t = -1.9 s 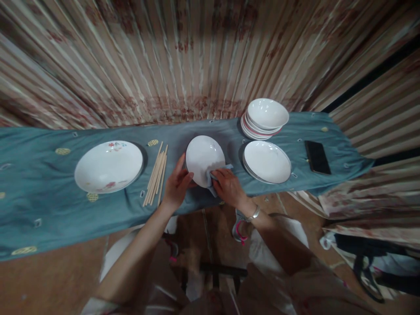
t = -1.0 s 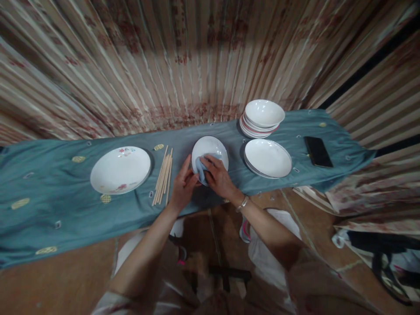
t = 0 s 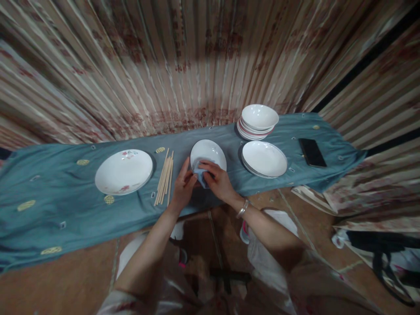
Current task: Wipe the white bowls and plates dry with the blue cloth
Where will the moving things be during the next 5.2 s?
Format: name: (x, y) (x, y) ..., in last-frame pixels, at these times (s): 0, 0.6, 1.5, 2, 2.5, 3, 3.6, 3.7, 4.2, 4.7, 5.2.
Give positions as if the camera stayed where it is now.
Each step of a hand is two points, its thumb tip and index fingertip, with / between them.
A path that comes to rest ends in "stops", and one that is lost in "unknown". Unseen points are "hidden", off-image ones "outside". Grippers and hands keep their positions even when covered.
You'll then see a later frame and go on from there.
small white bowl: (208, 160) (211, 167) (197, 165) (198, 163) (199, 162) (198, 164) (200, 162) (200, 162) (202, 159) (204, 159) (206, 160)
blue cloth: (201, 172) (202, 152) (211, 166) (195, 181) (195, 162) (205, 161) (202, 179) (201, 185) (192, 178) (194, 180) (196, 179)
left hand: (200, 174)/(189, 158) (202, 178)/(192, 160) (190, 177)/(176, 161) (189, 176)/(176, 159) (192, 177)/(180, 159) (192, 177)/(181, 159) (192, 175)/(181, 158) (192, 175)/(181, 159) (185, 171)/(187, 159) stops
right hand: (204, 173)/(196, 167) (201, 156)/(191, 146) (214, 167)/(210, 164) (197, 181)/(189, 177) (198, 174)/(186, 159) (209, 169)/(202, 155) (207, 183)/(201, 176) (203, 184)/(197, 178) (190, 177)/(186, 170) (192, 177)/(191, 174) (192, 178)/(193, 175)

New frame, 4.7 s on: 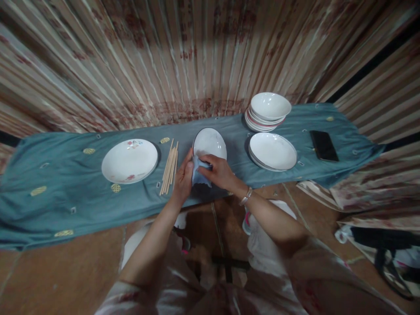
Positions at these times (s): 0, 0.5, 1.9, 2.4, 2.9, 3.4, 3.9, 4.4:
blue cloth: (199, 171) (201, 170) (213, 147) (206, 148) (204, 164) (211, 160) (203, 155) (212, 172)
left hand: (192, 162)/(194, 150) (191, 159)/(195, 150) (204, 163)/(194, 147) stops
right hand: (197, 168)/(196, 165) (197, 168)/(198, 165) (217, 149)/(215, 140) (204, 151)/(202, 138) (205, 168)/(198, 165) (214, 162)/(208, 155) (203, 161)/(196, 153) (213, 173)/(206, 172)

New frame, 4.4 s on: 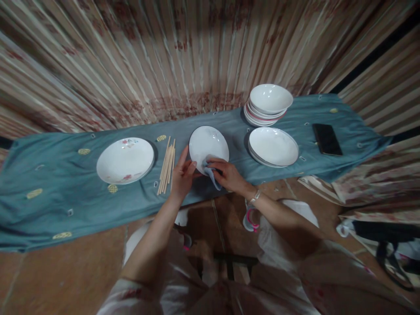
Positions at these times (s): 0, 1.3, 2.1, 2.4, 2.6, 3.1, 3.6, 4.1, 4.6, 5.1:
blue cloth: (210, 170) (211, 139) (198, 160) (202, 164) (208, 173) (215, 166) (210, 153) (209, 169) (223, 168) (223, 159)
left hand: (198, 162)/(188, 146) (201, 163)/(192, 146) (200, 163)/(191, 147) (201, 164)/(190, 147) (199, 163)/(188, 147) (200, 163)/(190, 147) (202, 163)/(191, 146) (195, 163)/(190, 148) (200, 166)/(187, 147) (205, 162)/(204, 164)
right hand: (211, 171)/(203, 170) (208, 145)/(205, 127) (199, 160)/(187, 154) (203, 160)/(192, 160) (205, 164)/(197, 167) (215, 164)/(210, 170) (206, 155)/(202, 151) (206, 177)/(199, 169) (214, 170)/(208, 167) (214, 164)/(209, 157)

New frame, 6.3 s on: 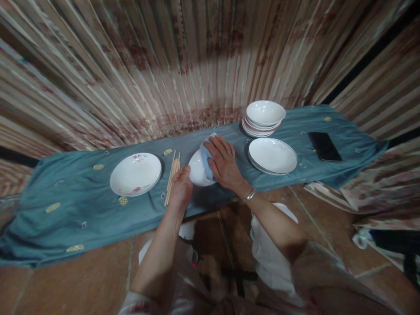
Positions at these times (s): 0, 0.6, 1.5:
blue cloth: (207, 157) (220, 161) (224, 156)
right hand: (210, 159)/(202, 144) (226, 154)/(224, 144) (229, 148)/(225, 139)

